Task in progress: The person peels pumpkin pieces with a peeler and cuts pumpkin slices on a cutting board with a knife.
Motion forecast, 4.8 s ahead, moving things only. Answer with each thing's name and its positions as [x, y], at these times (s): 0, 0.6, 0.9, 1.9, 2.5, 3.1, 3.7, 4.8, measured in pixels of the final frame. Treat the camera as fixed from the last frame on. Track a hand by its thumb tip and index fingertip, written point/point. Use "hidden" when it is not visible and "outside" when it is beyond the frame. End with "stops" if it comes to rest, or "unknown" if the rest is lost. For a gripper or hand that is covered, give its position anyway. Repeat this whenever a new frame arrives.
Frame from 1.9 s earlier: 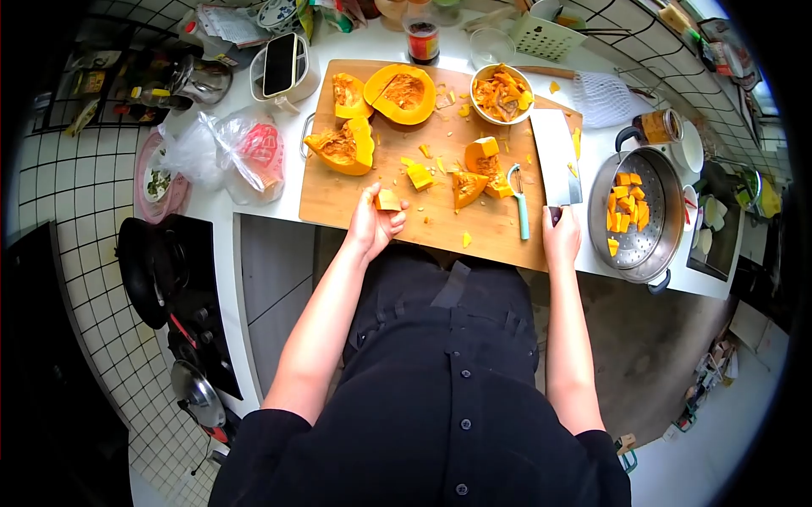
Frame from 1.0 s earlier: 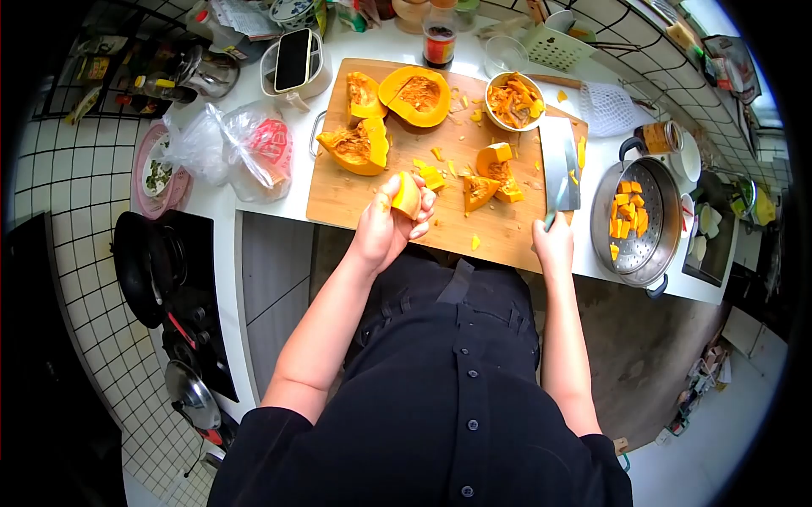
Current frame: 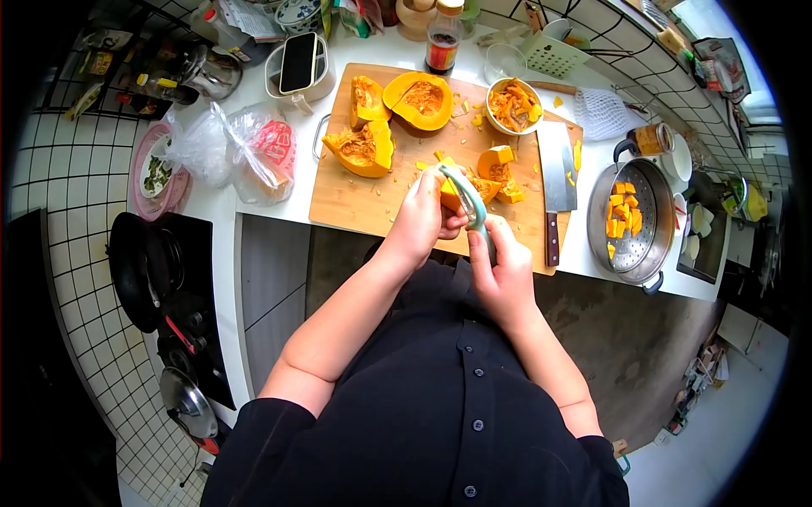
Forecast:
teal vegetable peeler: [475, 208] [480, 204] [481, 203] [535, 158] [472, 149] [436, 179] [431, 202] [443, 190]
pumpkin chunk: [450, 191] [459, 184] [462, 183] [451, 172] [416, 181] [398, 185] [412, 197] [422, 197]
left hand: [433, 163]/[464, 173] [444, 163]/[471, 172] [446, 161]/[475, 169] [439, 155]/[450, 161] [415, 180]/[411, 172] [382, 167]/[412, 182] [400, 178]/[435, 188] [402, 177]/[435, 191]
right hand: [473, 235]/[472, 222] [481, 232]/[484, 217] [485, 233]/[489, 218] [529, 188]/[526, 182] [475, 173]/[477, 144] [443, 204]/[453, 194] [444, 219]/[453, 209] [445, 220]/[448, 162]

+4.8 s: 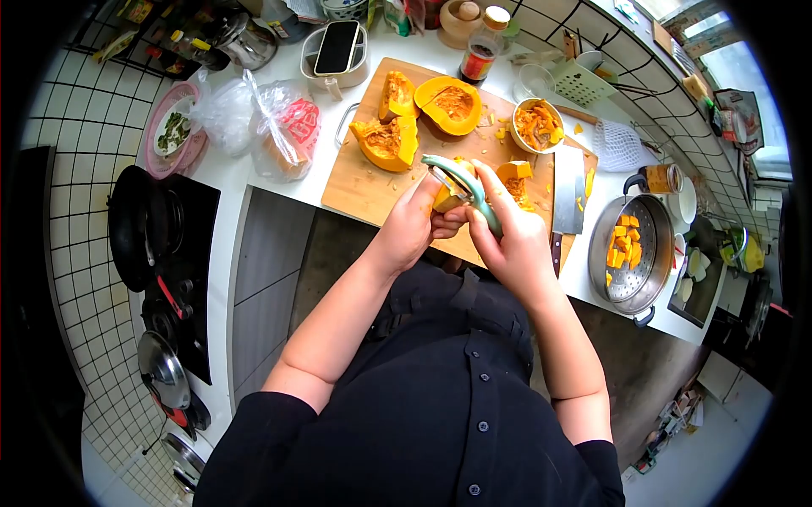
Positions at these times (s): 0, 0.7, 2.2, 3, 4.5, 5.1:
teal vegetable peeler: [471, 188] [472, 177] [470, 163] [481, 182] [463, 165] [461, 156]
pumpkin chunk: [450, 191] [449, 192] [446, 187] [438, 180] stops
left hand: [434, 169]/[464, 188] [435, 166]/[471, 186] [432, 179]/[460, 191] [433, 164]/[447, 173] [435, 168]/[444, 160] [422, 164]/[443, 163]
right hand: [469, 217]/[481, 162] [482, 203]/[480, 156] [469, 191]/[471, 149] [477, 207]/[488, 199] [454, 190]/[469, 183] [474, 168]/[486, 155]

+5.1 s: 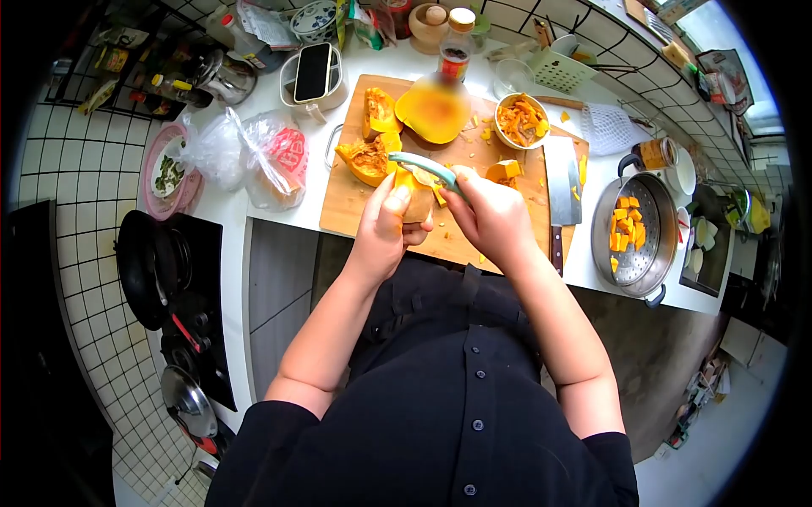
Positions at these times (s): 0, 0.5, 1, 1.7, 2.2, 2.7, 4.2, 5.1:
teal vegetable peeler: [439, 171] [476, 168] [480, 165] [474, 171] [458, 204] [457, 206] [436, 178] [510, 135]
pumpkin chunk: [414, 196] [423, 188] [431, 198] [435, 210] [424, 206] [422, 205] [406, 194] [417, 199]
left hand: [399, 187]/[421, 181] [408, 186]/[418, 170] [441, 213]/[431, 183] [424, 194]/[448, 190] [415, 198]/[440, 195] [427, 205]/[437, 183] [401, 202]/[409, 166] [406, 219]/[423, 185]
right hand: [454, 180]/[464, 166] [487, 185]/[492, 172] [475, 184]/[467, 190] [469, 193]/[466, 191] [458, 235]/[463, 218] [457, 238]/[466, 214] [446, 206]/[458, 179] [507, 166]/[513, 155]

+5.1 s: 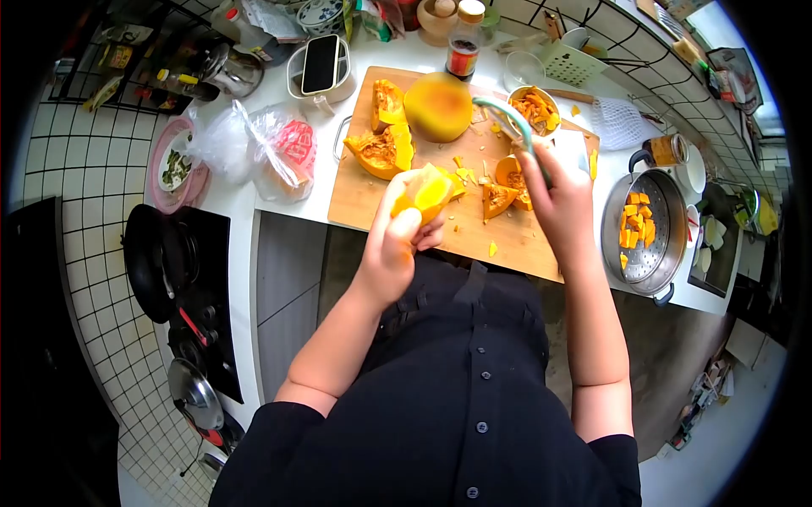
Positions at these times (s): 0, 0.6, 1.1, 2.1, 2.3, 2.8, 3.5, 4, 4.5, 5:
teal vegetable peeler: [521, 128] [464, 188] [463, 191] [455, 185] [461, 163] [456, 167] [529, 129] [472, 169] [455, 172] [448, 187]
pumpkin chunk: [428, 193] [433, 194] [431, 196] [427, 193] [438, 180] [439, 182] [436, 172] [436, 185] [425, 186] [421, 202]
left hand: [416, 213]/[433, 177] [432, 200]/[445, 179] [435, 193]/[445, 189] [430, 196]/[445, 171] [437, 187]/[445, 156] [434, 181]/[453, 162] [442, 185]/[437, 154] [439, 182]/[442, 163] [425, 182]/[435, 171] [410, 193]/[436, 205]
right hand: [519, 159]/[525, 148] [480, 213]/[485, 190] [476, 214]/[485, 197] [476, 205]/[485, 181] [466, 199]/[483, 176] [465, 198]/[476, 175] [527, 161]/[533, 149] [477, 201]/[487, 183] [464, 194]/[477, 188] [460, 199]/[471, 189]

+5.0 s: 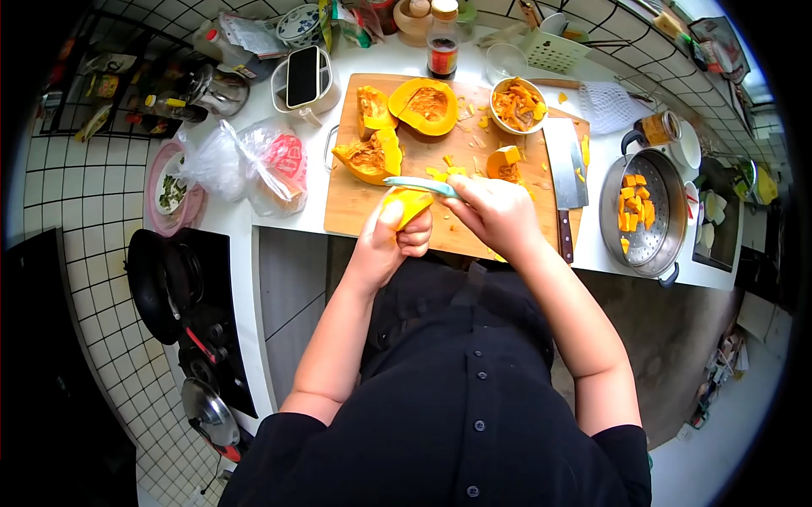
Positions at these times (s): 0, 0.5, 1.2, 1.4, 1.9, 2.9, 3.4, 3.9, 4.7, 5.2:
teal vegetable peeler: [435, 188] [489, 169] [461, 176] [512, 163] [441, 206] [434, 198] [474, 186] [489, 198] [524, 245] [466, 218]
pumpkin chunk: [407, 205] [411, 194] [418, 201] [414, 197] [427, 189] [422, 192] [399, 199] [446, 212] [420, 226] [422, 231]
left hand: [395, 198]/[423, 206] [394, 192]/[417, 188] [404, 202]/[427, 188] [392, 194]/[420, 185] [391, 185]/[432, 177] [391, 189]/[423, 188] [403, 215]/[395, 184] [442, 236]/[437, 200] [424, 239]/[416, 221] [425, 241]/[417, 222]
right hand: [448, 198]/[458, 188] [482, 206]/[485, 198] [469, 207]/[479, 204] [508, 183]/[511, 184] [448, 232]/[455, 218] [453, 214]/[464, 208] [469, 203]/[478, 192] [460, 219]/[462, 201] [517, 259]/[510, 258] [465, 229]/[462, 220]

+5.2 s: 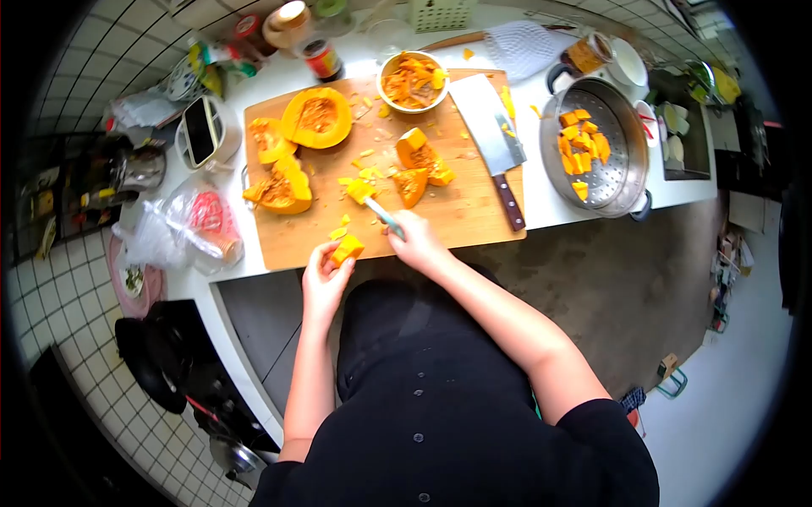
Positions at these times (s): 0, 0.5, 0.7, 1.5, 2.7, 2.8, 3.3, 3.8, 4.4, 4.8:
teal vegetable peeler: [388, 221] [522, 188] [613, 166] [537, 201] [421, 198] [403, 196] [346, 220] [366, 199] [335, 217] [347, 210]
pumpkin chunk: [346, 248] [481, 187] [603, 171] [598, 179] stops
small pumpkin chunk: [360, 190] [360, 190] [360, 190] [360, 190] [336, 195] [319, 200] [320, 213] [323, 223] [305, 227] [321, 228]
left hand: [350, 260]/[339, 242] [425, 241]/[417, 215] [413, 234]/[411, 219] [408, 238]/[406, 230] [330, 192]/[340, 186] [307, 198]/[325, 190] [293, 206]/[317, 196] [295, 221]/[323, 212] [294, 229]/[299, 207] [307, 229]/[323, 210]
right hand: [390, 232]/[386, 223] [494, 189]/[495, 181] [598, 171]/[609, 165] [534, 214]/[530, 206] [415, 222]/[411, 218] [394, 220]/[387, 218] [348, 247]/[352, 245] [373, 222]/[383, 223] [335, 246]/[344, 239] [343, 241]/[346, 222]

